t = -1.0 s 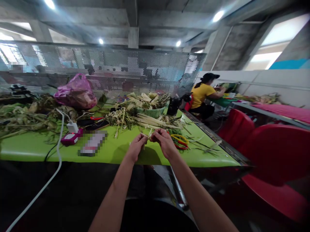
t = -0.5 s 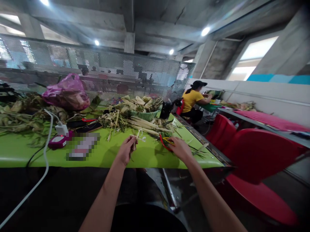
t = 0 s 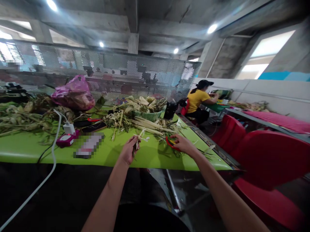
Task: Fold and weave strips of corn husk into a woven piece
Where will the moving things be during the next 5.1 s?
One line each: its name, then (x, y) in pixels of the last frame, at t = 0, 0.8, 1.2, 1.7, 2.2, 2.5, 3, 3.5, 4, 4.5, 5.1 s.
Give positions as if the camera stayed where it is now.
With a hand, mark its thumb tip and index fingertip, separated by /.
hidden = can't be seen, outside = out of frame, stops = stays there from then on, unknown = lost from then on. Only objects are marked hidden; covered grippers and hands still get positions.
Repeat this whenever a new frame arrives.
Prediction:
small woven corn husk piece: (139, 137) (134, 138) (135, 139) (134, 139) (134, 139) (139, 137) (144, 140) (146, 142) (147, 145) (145, 141) (144, 141)
scissors with red and yellow handles: (170, 140) (157, 146) (155, 147) (153, 147) (156, 147) (170, 145) (176, 149) stops
left hand: (138, 137)/(138, 139) (136, 138)/(138, 139) (136, 138)/(137, 140) (136, 137)/(136, 141) (135, 137)/(137, 140) (138, 138)/(138, 138) (144, 142)/(143, 139) (146, 144)/(146, 143) (148, 145)/(150, 145) (146, 143)/(148, 141) (145, 141)/(144, 143)
right hand: (174, 146)/(171, 138) (155, 153)/(154, 142) (152, 152)/(152, 143) (150, 153)/(150, 144) (154, 150)/(153, 145) (171, 147)/(170, 140) (148, 137)/(147, 139) (150, 138)/(151, 140) (148, 139)/(149, 141) (155, 136)/(153, 135) (146, 142)/(147, 145)

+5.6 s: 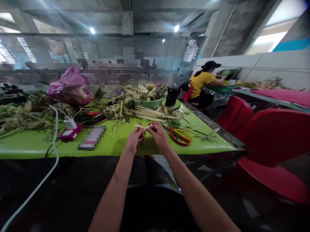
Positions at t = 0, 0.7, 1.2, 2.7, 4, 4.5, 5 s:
left hand: (145, 128)/(144, 132) (150, 131)/(150, 133) (152, 134)/(153, 132) (146, 129)/(146, 130) (146, 128)/(143, 128) (146, 128)/(146, 129) (146, 129)/(145, 129)

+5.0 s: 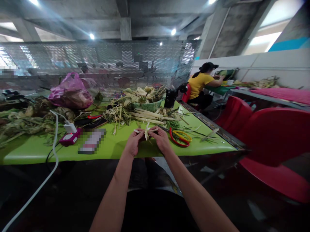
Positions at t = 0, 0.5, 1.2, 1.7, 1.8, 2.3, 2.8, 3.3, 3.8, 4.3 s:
left hand: (145, 131)/(144, 132) (144, 131)/(142, 132) (146, 133)/(145, 131) (145, 131)/(143, 129) (145, 131)/(144, 130) (148, 134)/(148, 133) (146, 132)/(146, 133) (152, 136)/(150, 134) (151, 136)/(150, 135) (140, 131)/(140, 128)
right hand: (149, 132)/(150, 132) (148, 133)/(149, 133) (150, 131)/(151, 128) (146, 136)/(144, 132) (146, 135)/(145, 133) (152, 130)/(152, 131) (152, 130)/(152, 129) (151, 131)/(152, 131) (157, 127)/(157, 128) (155, 129)/(156, 130)

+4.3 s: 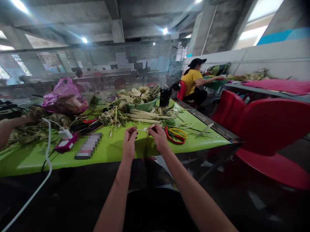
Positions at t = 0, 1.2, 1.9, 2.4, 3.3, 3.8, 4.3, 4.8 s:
small woven corn husk piece: (145, 130) (145, 132) (147, 132) (146, 132) (145, 133) (144, 132) (141, 132) (138, 130)
left hand: (135, 132)/(135, 129) (143, 135)/(143, 140) (148, 141)/(145, 138) (144, 135)/(146, 137) (148, 140)/(147, 138) (145, 135)/(144, 134) (140, 132)/(138, 132) (133, 130)/(131, 131)
right hand: (149, 129)/(151, 130) (146, 132)/(146, 132) (148, 131)/(149, 132) (147, 130)/(148, 131) (146, 132)/(147, 133) (145, 132)/(146, 133) stops

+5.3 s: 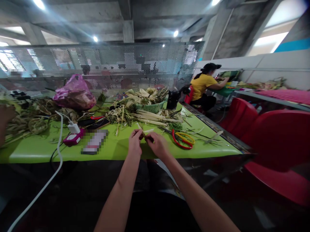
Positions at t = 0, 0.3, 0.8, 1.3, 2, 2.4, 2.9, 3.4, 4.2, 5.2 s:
small woven corn husk piece: (144, 133) (142, 134) (143, 129) (149, 115) (151, 109) (149, 108) (149, 110) (149, 111) (155, 117) (154, 119)
scissors with red and yellow handles: (181, 139) (181, 139) (181, 139) (182, 127) (178, 117) stops
left hand: (143, 130)/(140, 132) (142, 130)/(139, 133) (143, 127)/(141, 129) (151, 117)/(150, 118) (152, 117)/(151, 116) (151, 116)/(150, 116) (150, 118)/(149, 118) (152, 119)/(151, 118) (156, 126)/(157, 127) (151, 118)/(153, 120)
right hand: (147, 139)/(145, 139) (144, 140)/(143, 142) (162, 141)/(159, 139) (183, 127)/(180, 127) (152, 114)/(153, 115) (151, 114)/(152, 114) (151, 115)/(153, 116) (152, 116)/(153, 117) (160, 108)/(160, 108) (159, 112)/(159, 113)

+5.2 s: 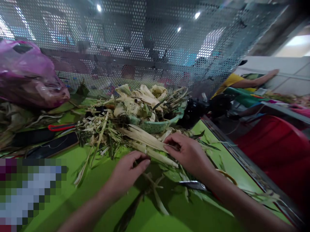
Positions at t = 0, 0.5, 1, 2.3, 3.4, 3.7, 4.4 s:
long pale corn husk strip: (148, 137) (144, 141) (153, 143) (176, 124) (170, 134) (148, 131) (142, 133)
tapered pale corn husk strip: (139, 138) (135, 139) (143, 148) (113, 134) (114, 137) stops
left hand: (149, 161)/(151, 161) (148, 156)/(149, 149) (147, 156)/(151, 150) (115, 136)/(116, 136) (151, 162)/(152, 166) (147, 161)/(146, 160) (149, 157)/(147, 159)
right hand: (167, 145)/(167, 146) (154, 165)/(155, 165) (155, 154)/(158, 158) (199, 131)/(202, 134) (160, 149)/(151, 146) (150, 162)/(152, 151) (152, 157)/(153, 159)

